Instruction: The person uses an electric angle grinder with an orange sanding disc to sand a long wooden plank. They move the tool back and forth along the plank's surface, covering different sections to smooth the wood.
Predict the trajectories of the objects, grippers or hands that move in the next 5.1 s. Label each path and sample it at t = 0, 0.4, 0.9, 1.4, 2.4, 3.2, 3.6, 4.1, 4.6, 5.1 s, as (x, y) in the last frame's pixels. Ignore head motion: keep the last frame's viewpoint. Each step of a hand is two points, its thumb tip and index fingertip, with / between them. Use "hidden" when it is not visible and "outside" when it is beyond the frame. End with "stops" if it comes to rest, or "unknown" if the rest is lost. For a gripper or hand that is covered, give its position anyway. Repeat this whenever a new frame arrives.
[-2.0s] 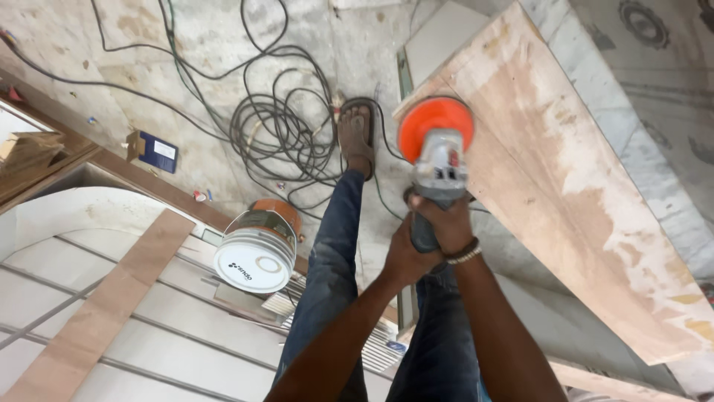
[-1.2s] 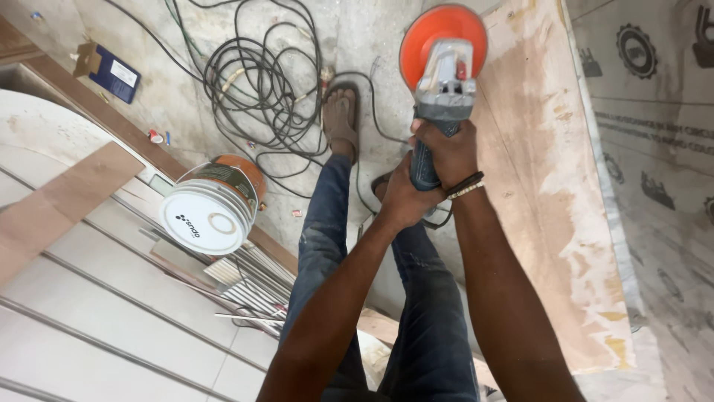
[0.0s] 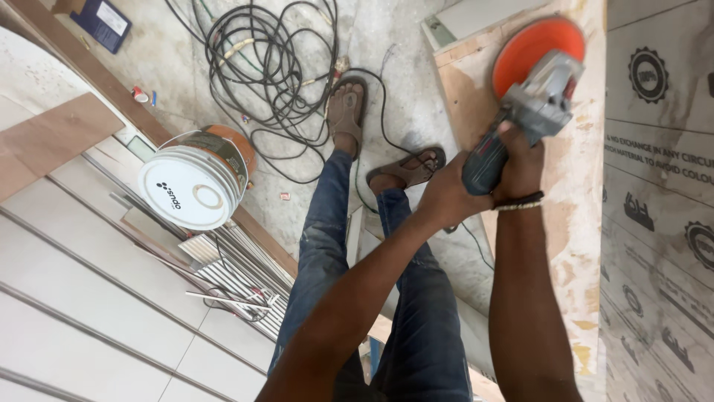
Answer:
angle grinder with orange sanding disc: (533, 106) (477, 100) (467, 149) (478, 115) (485, 108) (478, 110) (465, 135) (533, 130) (479, 132) (549, 190)
left hand: (499, 200)/(479, 164) (472, 195)/(455, 160) (461, 233)/(445, 200) (473, 206)/(454, 172) (477, 201)/(458, 165) (469, 203)/(447, 163) (458, 222)/(441, 191) (492, 215)/(471, 185) (468, 214)/(448, 182) (473, 240)/(470, 206)
right hand: (504, 126)/(499, 121) (449, 129)/(449, 125) (441, 174)/(442, 167) (450, 144)/(451, 140) (453, 136)/(455, 134) (450, 137)/(449, 135) (436, 161)/(438, 155) (502, 150)/(500, 143) (448, 157)/(453, 143) (514, 192)/(519, 184)

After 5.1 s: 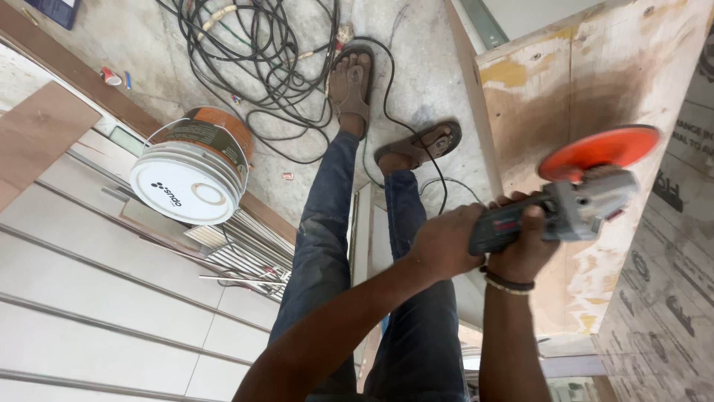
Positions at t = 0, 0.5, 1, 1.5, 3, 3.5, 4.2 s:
angle grinder with orange sanding disc: (569, 207) (613, 218) (597, 210) (591, 205) (609, 179) (501, 123) (504, 163)
left hand: (482, 257)/(479, 219) (493, 91)/(465, 47) (498, 73)/(495, 64) (526, 95)/(518, 81) (513, 258)/(512, 208) (485, 227)/(474, 177) (472, 246)/(469, 202)
right hand: (529, 210)/(534, 196) (589, 220)/(581, 204) (582, 215)/(567, 196) (583, 208)/(564, 189) (590, 193)/(587, 166) (465, 145)/(481, 141) (476, 176)/(485, 173)

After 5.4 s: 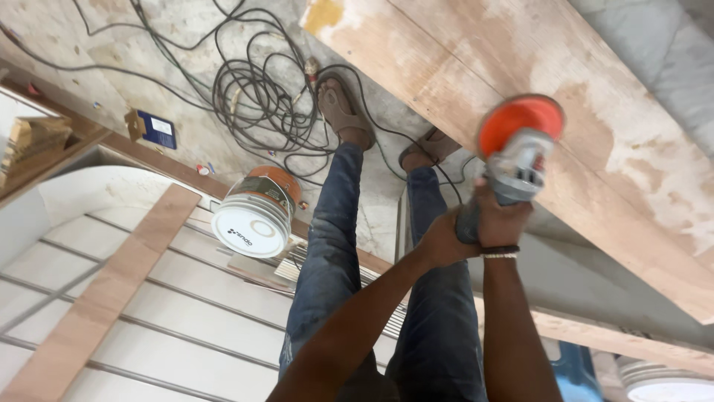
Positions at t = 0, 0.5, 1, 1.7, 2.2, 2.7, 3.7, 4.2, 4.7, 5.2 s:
angle grinder with orange sanding disc: (514, 170) (474, 170) (440, 131) (483, 170) (483, 208) (515, 248) (532, 245) (553, 262) (548, 257) (591, 279)
left hand: (483, 252)/(474, 216) (466, 251)/(459, 212) (454, 222)/(446, 185) (449, 244)/(444, 208) (463, 271)/(461, 241) (468, 292)/(470, 258) (485, 285)/(478, 257) (508, 294)/(501, 264) (509, 295)/(500, 267) (552, 306)/(544, 279)
right hand: (477, 182)/(489, 180) (439, 187)/(458, 183) (405, 156)/(429, 149) (452, 171)/(464, 165) (459, 215)/(473, 220) (500, 243)/(501, 246) (523, 241)/(517, 238) (548, 254)/(540, 254) (550, 254)/(541, 253) (592, 274)/(578, 272)

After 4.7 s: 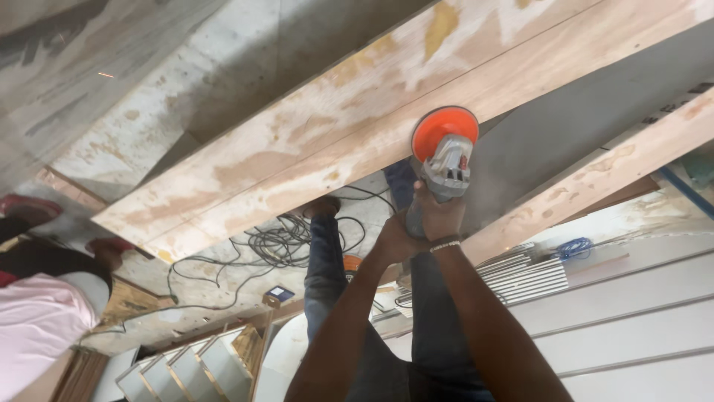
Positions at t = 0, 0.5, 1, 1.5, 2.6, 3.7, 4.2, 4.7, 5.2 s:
angle grinder with orange sanding disc: (445, 170) (540, 122) (462, 167) (582, 111) (576, 276) (510, 288) (370, 341) (313, 375) (301, 318)
narrow long wooden panel: (597, 176) (597, 176) (597, 176) (597, 176) (597, 176) (597, 176) (597, 176) (597, 176) (428, 57)
left hand: (435, 246)/(425, 218) (506, 205)/(491, 175) (461, 237)/(452, 213) (535, 195)/(521, 171) (522, 349)/(522, 317) (497, 358)/(479, 321) (390, 386)/(372, 355) outside/(332, 385) (337, 339)/(323, 327)
right hand: (416, 184)/(426, 181) (512, 130)/(511, 135) (440, 180)/(446, 186) (550, 121)/(544, 127) (552, 292)/(547, 274) (561, 285)/(554, 276) (560, 286)/(566, 276) (469, 274)/(475, 252) (333, 210)/(316, 183)

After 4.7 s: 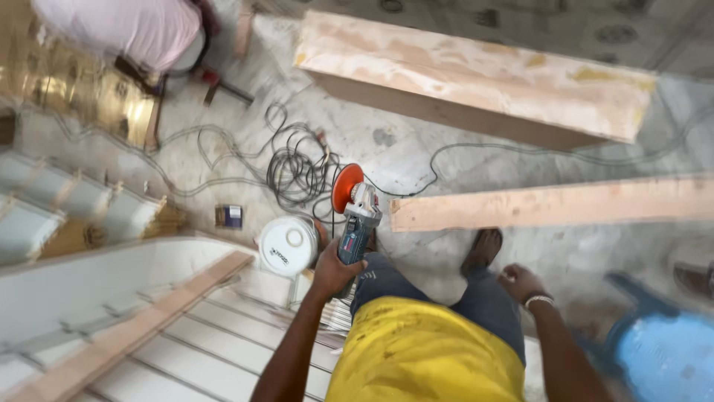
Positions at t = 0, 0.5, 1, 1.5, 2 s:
angle grinder with orange sanding disc: (358, 220) (358, 199) (356, 210) (351, 211) (369, 210)
narrow long wooden panel: (569, 204) (545, 153) (532, 169) (526, 162) (494, 170)
left hand: (364, 264)/(352, 247) (377, 228)/(364, 220) (374, 232)/(364, 230) (373, 233)/(364, 228) (383, 244)/(373, 232)
right hand: (492, 273)/(501, 266) (422, 175)/(427, 153) (422, 156)/(439, 154) (436, 134)/(451, 134) (504, 244)/(508, 240)

